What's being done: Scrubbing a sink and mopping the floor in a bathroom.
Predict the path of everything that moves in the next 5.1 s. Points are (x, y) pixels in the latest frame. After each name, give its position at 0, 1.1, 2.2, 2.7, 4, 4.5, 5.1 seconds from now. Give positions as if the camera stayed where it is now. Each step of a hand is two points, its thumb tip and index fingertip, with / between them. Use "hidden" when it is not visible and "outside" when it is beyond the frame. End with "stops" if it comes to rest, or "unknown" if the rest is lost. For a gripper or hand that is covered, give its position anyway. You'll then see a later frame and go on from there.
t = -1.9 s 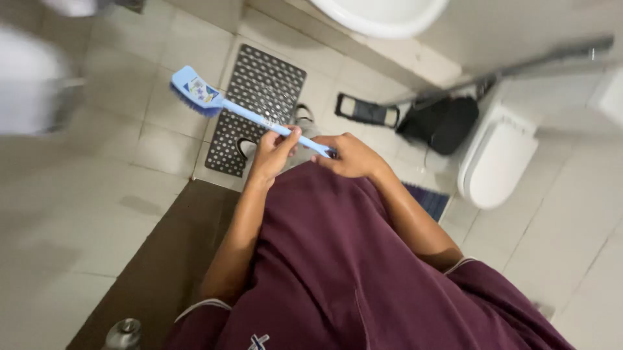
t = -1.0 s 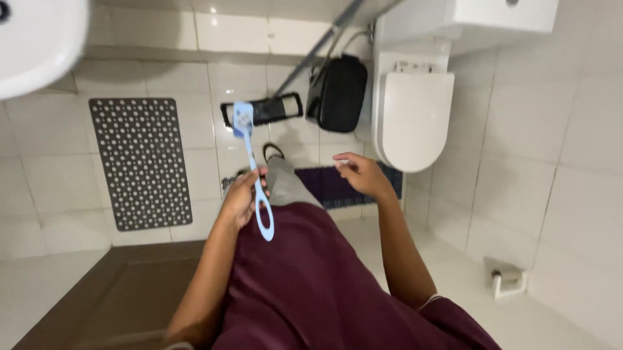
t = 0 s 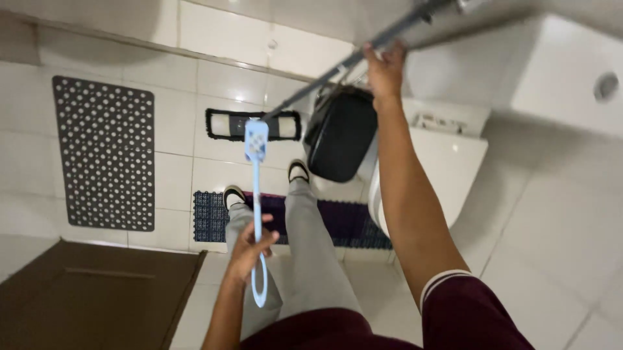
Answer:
light blue scrub brush: (257, 204) (231, 219) (233, 224) (199, 286) (210, 343) (208, 348) outside
flat mop with grey pole: (341, 68) (232, 37) stops
chrome bidet sprayer: (472, 5) (472, 5) (360, 117) (253, 289) outside outside outside
left hand: (278, 236)/(272, 219) (253, 240)/(249, 228) (252, 245)/(248, 234) (220, 306)/(217, 293) (238, 347)/(235, 335) outside/(234, 339) outside/(233, 343)
right hand: (367, 45)/(389, 35) (290, 29)/(307, 11) (342, 120)/(347, 112) (249, 276)/(246, 255) (204, 322)/(227, 318) (202, 326)/(228, 323) (200, 326)/(226, 326)

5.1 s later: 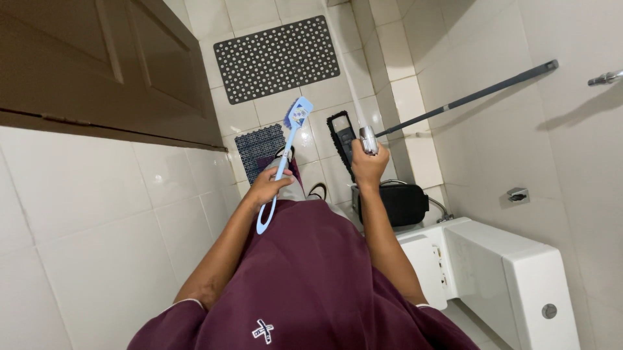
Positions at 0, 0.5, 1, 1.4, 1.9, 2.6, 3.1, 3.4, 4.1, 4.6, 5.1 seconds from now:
light blue scrub brush: (283, 160) (284, 161) (285, 162) (301, 163) (384, 181) (394, 185) (363, 163) (327, 126) (213, 5) outside outside
chrome bidet sprayer: (368, 141) (369, 143) (367, 153) (463, 196) (513, 225) (524, 208) (531, 203) (531, 203) (531, 203) (531, 203) hidden
left hand: (293, 180)/(291, 176) (293, 181)/(291, 177) (293, 182)/(292, 177) (304, 185)/(304, 179) (378, 193)/(378, 192) (388, 197)/(387, 198) (359, 176)/(360, 179) (324, 137)/(331, 144) (231, 29)/(239, 29) outside outside
right hand: (358, 140)/(362, 154) (359, 143)/(362, 156) (354, 152)/(357, 164) (458, 185)/(455, 190) (504, 213)/(507, 216) (519, 201)/(534, 212) (517, 204)/(528, 225) (377, 162)/(378, 161) (226, 44)/(224, 46) outside outside

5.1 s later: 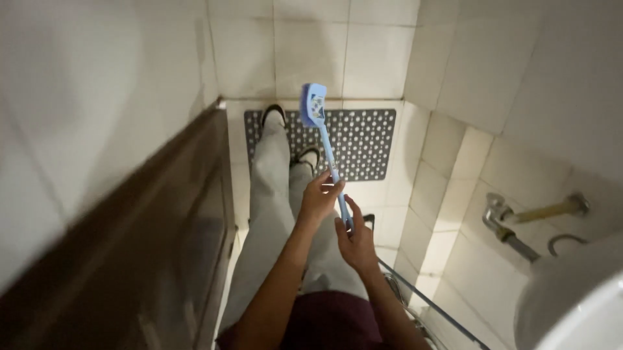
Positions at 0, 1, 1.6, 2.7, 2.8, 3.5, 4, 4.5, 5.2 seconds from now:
light blue scrub brush: (329, 156) (326, 53) outside outside outside outside (359, 52) (296, 19) outside
left hand: (345, 183)/(341, 171) (394, 76)/(401, 70) (388, 58)/(391, 52) (389, 48)/(390, 43) (390, 47)/(391, 41) (391, 51)/(393, 44) (392, 47)/(393, 43) (383, 47)/(383, 43) (306, 61)/(310, 59)
right hand: (339, 221)/(347, 197) (328, 75)/(337, 60) outside outside (391, 1)/outside (370, 23)/(381, 13) (343, 58)/(350, 50) (313, 48)/(317, 42) outside

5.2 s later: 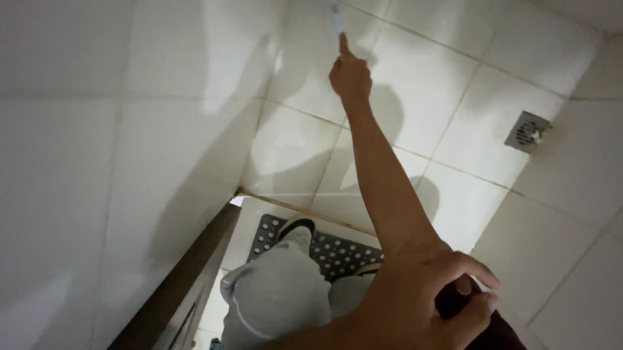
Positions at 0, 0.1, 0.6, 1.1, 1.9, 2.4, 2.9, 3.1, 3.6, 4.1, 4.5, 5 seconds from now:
light blue scrub brush: (336, 17) (349, 7) (295, 159) (340, 47) (375, 55) (357, 27) (326, 55) (322, 118) (450, 209) (428, 118) (466, 139) (402, 139)
left hand: (495, 306)/(490, 289) (479, 308)/(468, 294) (508, 258)/(504, 245) (509, 265)/(502, 253) (526, 241)/(518, 229) (525, 231)/(520, 217) (534, 229)/(522, 218) (545, 205)/(535, 196) (571, 265)/(567, 256) (524, 190)/(516, 187) (526, 223)/(523, 215) (546, 267)/(536, 261)
right hand: (338, 61)/(346, 33) (346, 45)/(357, 17) (321, 161)/(320, 138) (351, 89)/(352, 60) (374, 94)/(379, 77) (359, 67)/(363, 45) (376, 123)/(386, 105) (576, 217)/(574, 212) (418, 236)/(434, 230) (432, 154)/(442, 136) (451, 170)/(465, 151) (386, 176)/(401, 162)

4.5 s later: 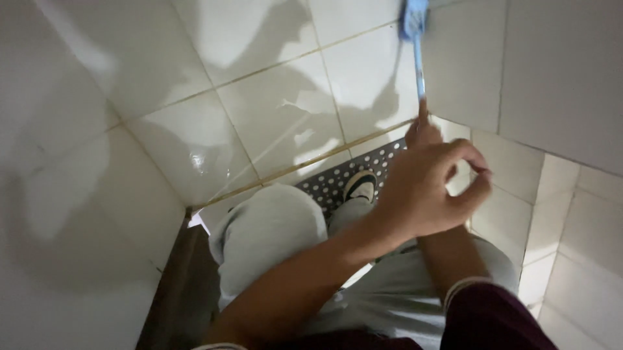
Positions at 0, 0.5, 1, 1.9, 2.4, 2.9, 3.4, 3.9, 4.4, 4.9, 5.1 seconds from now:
light blue scrub brush: (420, 73) (353, 95) (396, 66) outside (326, 8) (295, 46) outside (244, 77) (319, 74) (362, 179) (425, 257)
left hand: (489, 180)/(482, 170) (523, 221)/(511, 215) (541, 236)/(533, 227) (340, 33)/(335, 26) (323, 84)/(321, 73) (296, 86)/(289, 80) (262, 89)/(263, 86) (211, 117)/(207, 118) (298, 106)/(296, 101) (358, 155)/(349, 144) (442, 165)/(423, 178)
right hand: (413, 113)/(422, 87) (349, 140)/(359, 120) (382, 114)/(395, 92) (381, 46)/(392, 28) (334, 62)/(338, 69) (316, 91)/(313, 62) (330, 13)/(331, 17) (258, 134)/(262, 99) (331, 113)/(339, 92) (366, 306)/(362, 292) outside

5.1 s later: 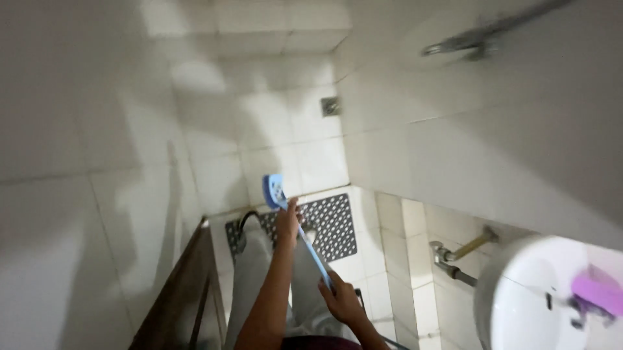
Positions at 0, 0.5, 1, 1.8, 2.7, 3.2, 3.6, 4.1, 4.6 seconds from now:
light blue scrub brush: (302, 234) (385, 269) (417, 266) (452, 317) (499, 348) (528, 343) (545, 303) (539, 240) (485, 216)
left hand: (294, 200)/(299, 208) (385, 226)/(384, 233) (420, 249)/(418, 247) (458, 317)/(458, 311) outside/(470, 346) (495, 331)/(491, 320) (525, 312)/(532, 294) (526, 246)/(523, 234) (487, 215)/(482, 211)
right hand: (321, 283)/(323, 281) (391, 320)/(391, 319) (428, 329)/(415, 329) outside outside outside (566, 316)/(569, 310) (559, 249)/(568, 243) (547, 262)/(551, 258)

